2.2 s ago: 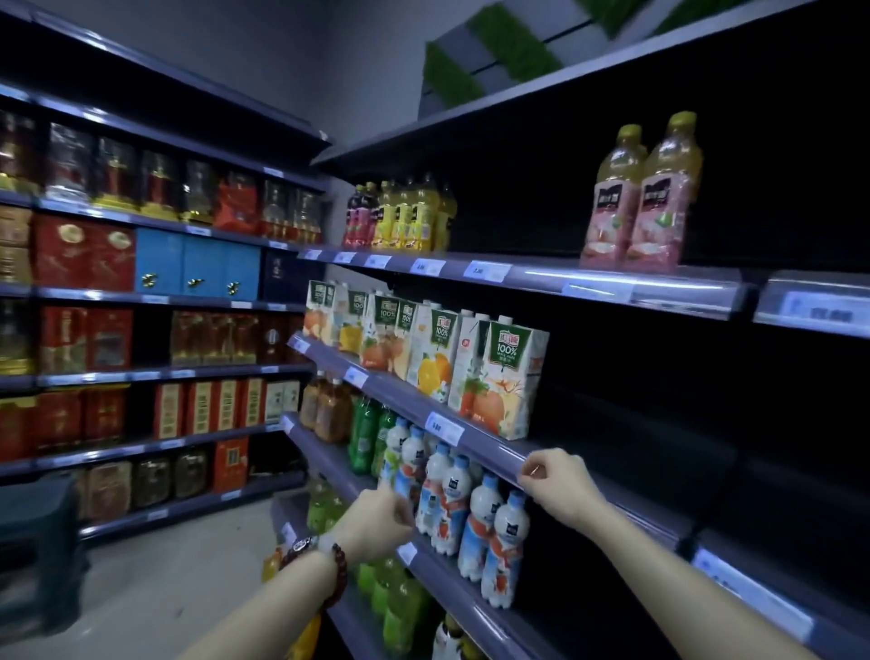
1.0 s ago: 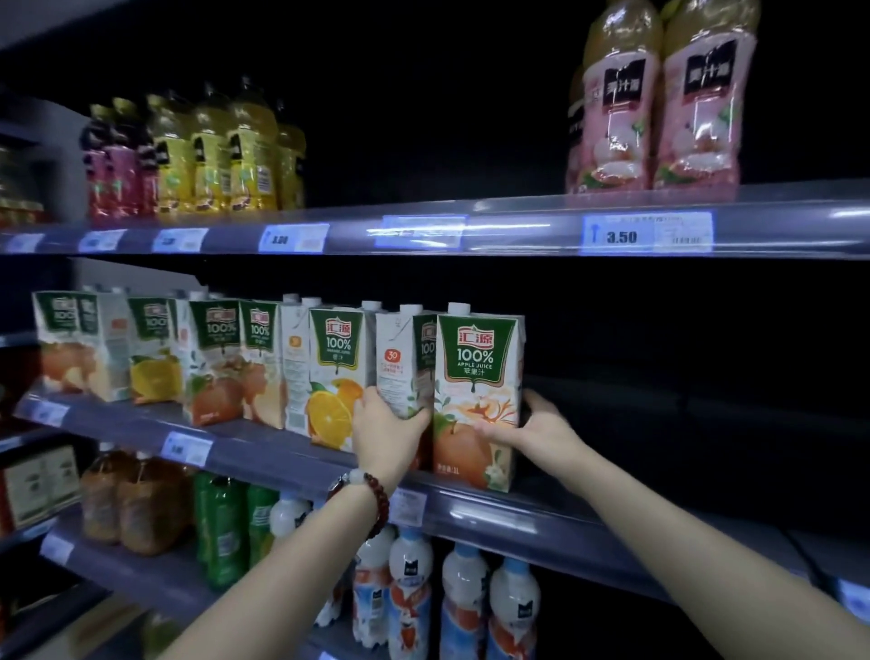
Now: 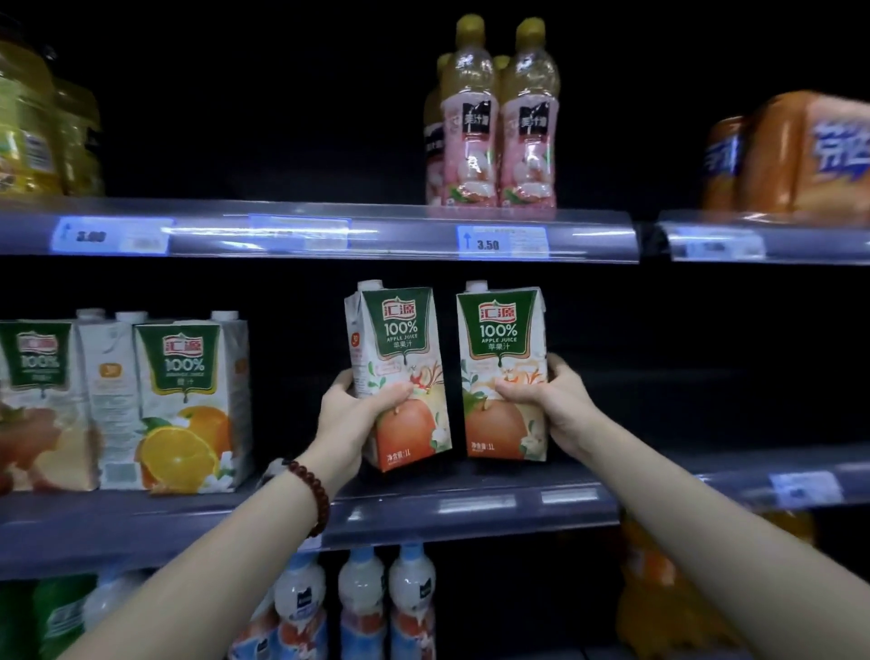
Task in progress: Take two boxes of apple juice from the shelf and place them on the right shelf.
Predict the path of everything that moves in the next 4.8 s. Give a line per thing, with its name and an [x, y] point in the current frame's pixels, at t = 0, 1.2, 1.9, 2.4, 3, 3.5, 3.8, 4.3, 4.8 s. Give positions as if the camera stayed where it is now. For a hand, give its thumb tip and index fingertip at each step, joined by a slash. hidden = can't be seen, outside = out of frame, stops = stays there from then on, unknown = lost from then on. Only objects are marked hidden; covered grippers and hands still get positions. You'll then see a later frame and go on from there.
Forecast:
green and white apple juice carton: [398, 377] [817, 377] [858, 358] [847, 365] outside stops
green and white apple juice carton: [503, 373] outside outside outside outside outside outside outside outside
left hand: [414, 393]/[384, 371] [823, 383]/[767, 374] outside/[816, 352] [850, 377]/[808, 362] outside/[827, 373] outside/[830, 378] outside/[830, 382] outside/[845, 423] [793, 508]/[765, 499]
right hand: [493, 393]/[513, 362] outside outside outside outside outside outside outside [859, 477]/[854, 470]

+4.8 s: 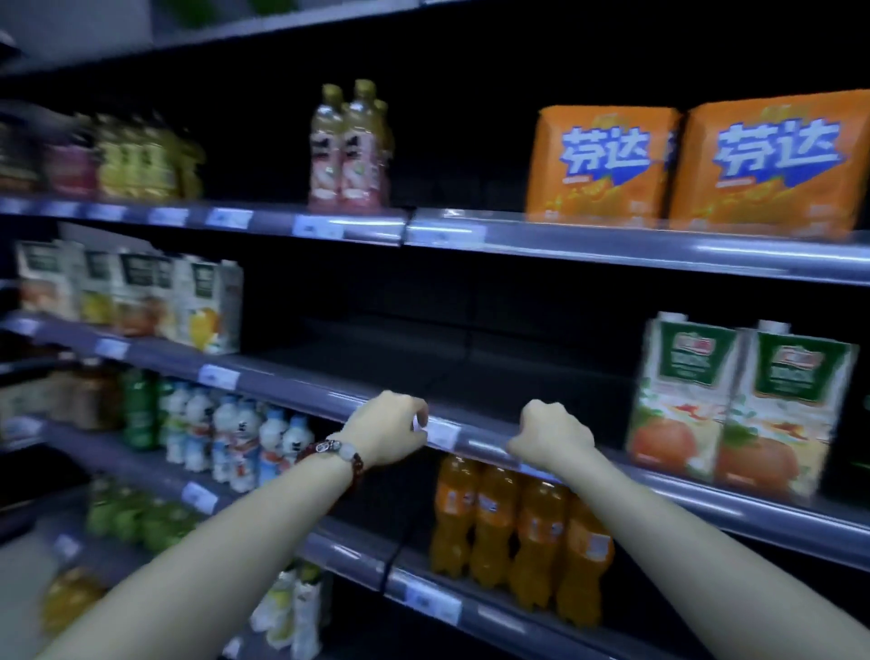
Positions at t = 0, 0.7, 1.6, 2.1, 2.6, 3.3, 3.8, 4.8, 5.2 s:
green and white apple juice carton: [133, 294] [133, 294] [133, 294] [133, 294] [133, 294] [133, 295] [134, 295] [95, 291] [109, 308]
green and white apple juice carton: [163, 298] [163, 298] [163, 298] [163, 298] [163, 298] [163, 298] [167, 299] [130, 293] [160, 314]
left hand: [422, 428]/[424, 424] [148, 420]/[151, 421] [130, 350]/[134, 353] [121, 314]/[113, 310] [137, 304]/[121, 299] [136, 305]/[124, 297] [144, 307]/[131, 296] [91, 305]/[104, 292] [104, 326]/[117, 309]
right hand: [522, 439]/[529, 436] [236, 404]/[245, 405] [177, 338]/[185, 343] [160, 316]/[167, 325] [179, 318]/[176, 324] [162, 311]/[187, 310] [154, 313]/[189, 306] [120, 307]/[157, 293] [152, 330]/[190, 317]

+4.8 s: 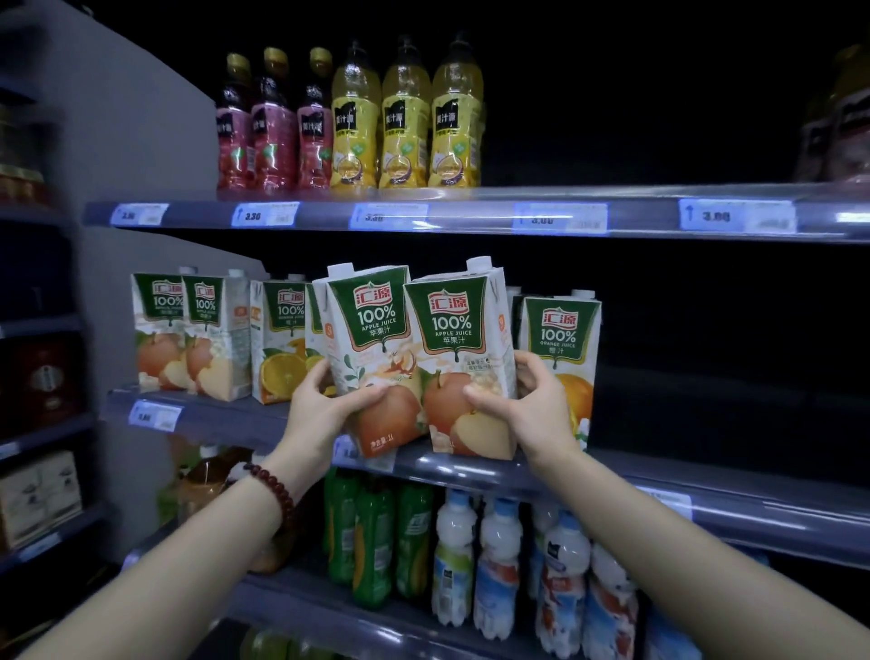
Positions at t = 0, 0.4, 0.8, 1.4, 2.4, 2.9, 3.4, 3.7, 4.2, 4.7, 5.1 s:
green and white apple juice carton: [371, 361] [509, 408] [820, 472] outside outside outside outside outside outside stops
green and white apple juice carton: [465, 363] [599, 407] outside outside outside outside outside outside outside outside outside
left hand: [385, 390]/[361, 359] [526, 451]/[490, 403] [853, 527]/[768, 460] outside outside unknown
right hand: [460, 394]/[491, 358] [640, 454]/[639, 409] outside outside outside outside outside outside outside outside outside

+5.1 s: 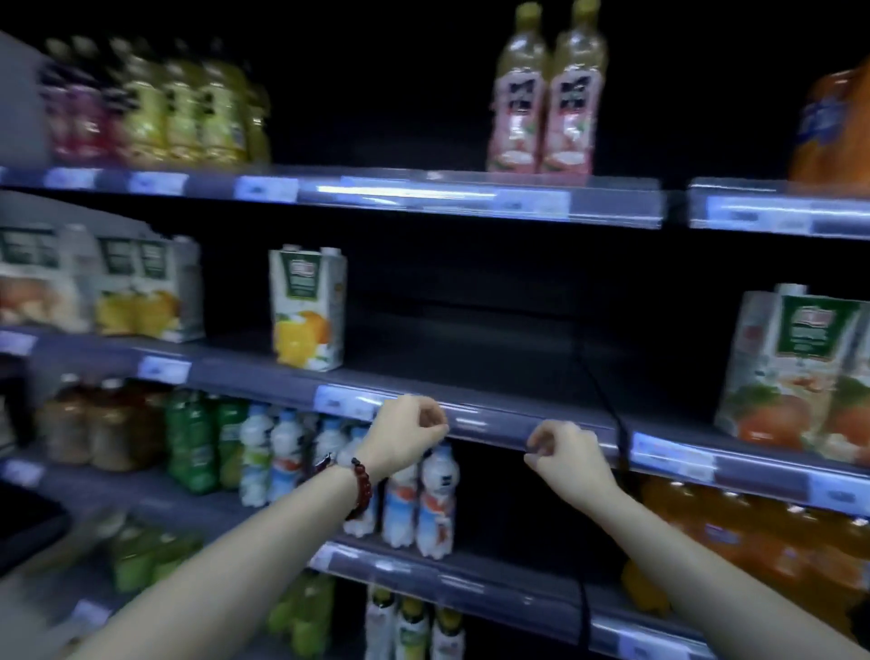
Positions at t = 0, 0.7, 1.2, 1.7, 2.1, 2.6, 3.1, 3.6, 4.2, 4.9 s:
green and white apple juice carton: hidden [23, 276] [23, 276] [23, 276] [23, 276] [39, 278] [20, 274] outside outside [211, 347]
green and white apple juice carton: [43, 278] [43, 278] [43, 278] [43, 278] [43, 278] [45, 274] [41, 278] outside [30, 295] [267, 361]
left hand: [444, 427]/[447, 432] [37, 449]/[47, 449] [39, 369]/[43, 372] outside/[2, 344] [12, 298]/outside [36, 299]/[36, 284] [16, 276]/[40, 277] outside outside/[2, 295] [208, 355]/[222, 337]
right hand: [529, 457]/[527, 450] [191, 425]/[191, 424] [128, 343]/[130, 344] [54, 325]/[77, 302] [46, 299]/[90, 285] [53, 299]/[76, 290] [37, 295]/[101, 265] outside/[22, 253] [36, 323]/[78, 289] [268, 388]/[316, 354]

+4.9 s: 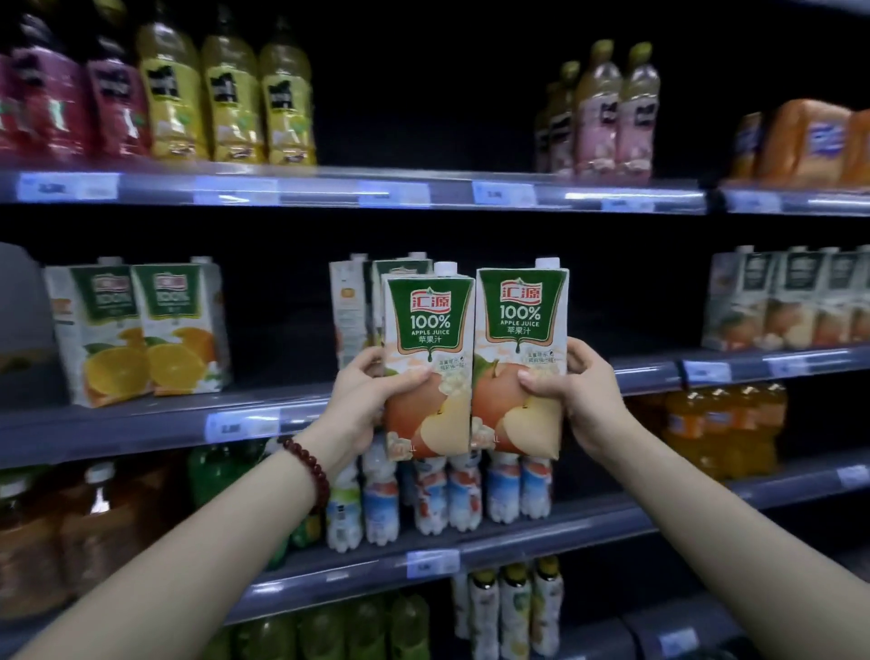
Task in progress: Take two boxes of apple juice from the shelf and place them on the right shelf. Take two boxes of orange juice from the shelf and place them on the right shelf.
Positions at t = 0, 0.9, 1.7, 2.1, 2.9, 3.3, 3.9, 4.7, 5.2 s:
green and white apple juice carton: [427, 366] [615, 298] [653, 292] [640, 304] [654, 305] stops
green and white apple juice carton: [519, 362] [688, 312] [694, 294] [684, 305] [699, 304] stops
left hand: [428, 375]/[413, 356] [623, 294]/[600, 289] [664, 289]/[638, 286] [651, 303]/[624, 297] [666, 307]/[636, 298] [657, 309]/[628, 302] [622, 327]/[618, 327] [404, 370]/[402, 378] [359, 319]/[329, 317]
right hand: [517, 389]/[531, 349] [685, 328]/[698, 303] [696, 302]/[707, 283] [683, 310]/[693, 293] [697, 311]/[711, 312] [704, 312]/[718, 313] [692, 331]/[697, 326] [464, 349]/[464, 342] [412, 332]/[417, 309]

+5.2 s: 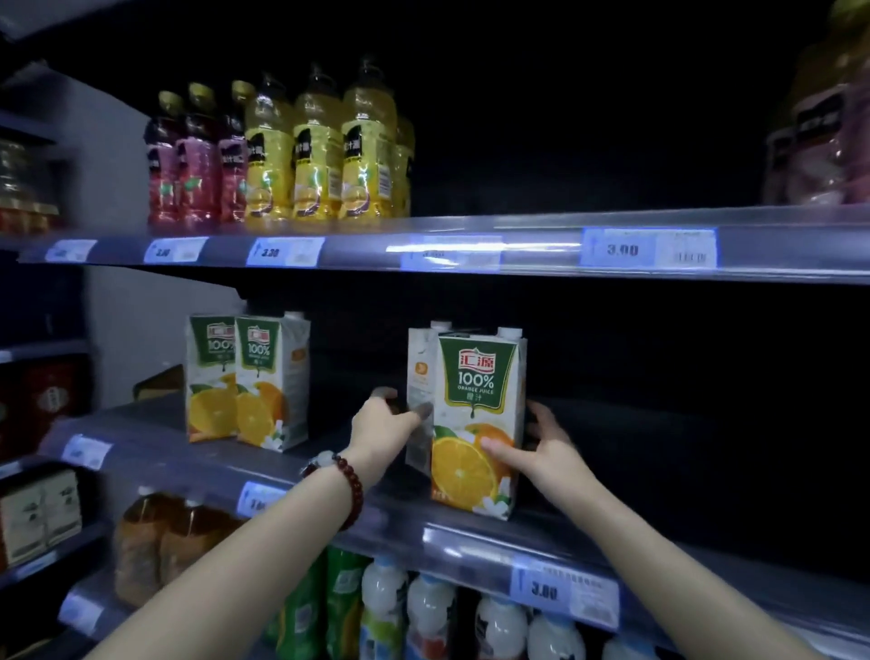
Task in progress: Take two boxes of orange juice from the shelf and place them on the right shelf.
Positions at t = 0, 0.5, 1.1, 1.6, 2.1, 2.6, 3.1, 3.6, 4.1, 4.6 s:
green and white orange juice carton: [423, 399] [425, 400] [429, 406] [598, 432] [674, 451] [634, 454] [634, 450] [645, 449] stops
green and white orange juice carton: [477, 425] [473, 422] [500, 416] [742, 454] [846, 481] [782, 479] [781, 480] [776, 479] [776, 479] hidden
left hand: [427, 403]/[400, 393] [447, 398]/[425, 382] [436, 409]/[415, 376] [597, 437]/[572, 395] [675, 452]/[642, 399] [624, 461]/[610, 404] [624, 461]/[593, 412] [537, 490]/[541, 475] [321, 456]/[321, 456] [212, 423]/[205, 427]
right hand: [478, 443]/[511, 402] [472, 441]/[504, 411] [489, 440]/[551, 404] [721, 489]/[782, 437] [828, 514]/[853, 449] [774, 512]/[773, 459] [764, 502]/[806, 490] [666, 548]/[699, 526] [392, 472]/[406, 469] [287, 434]/[305, 432]

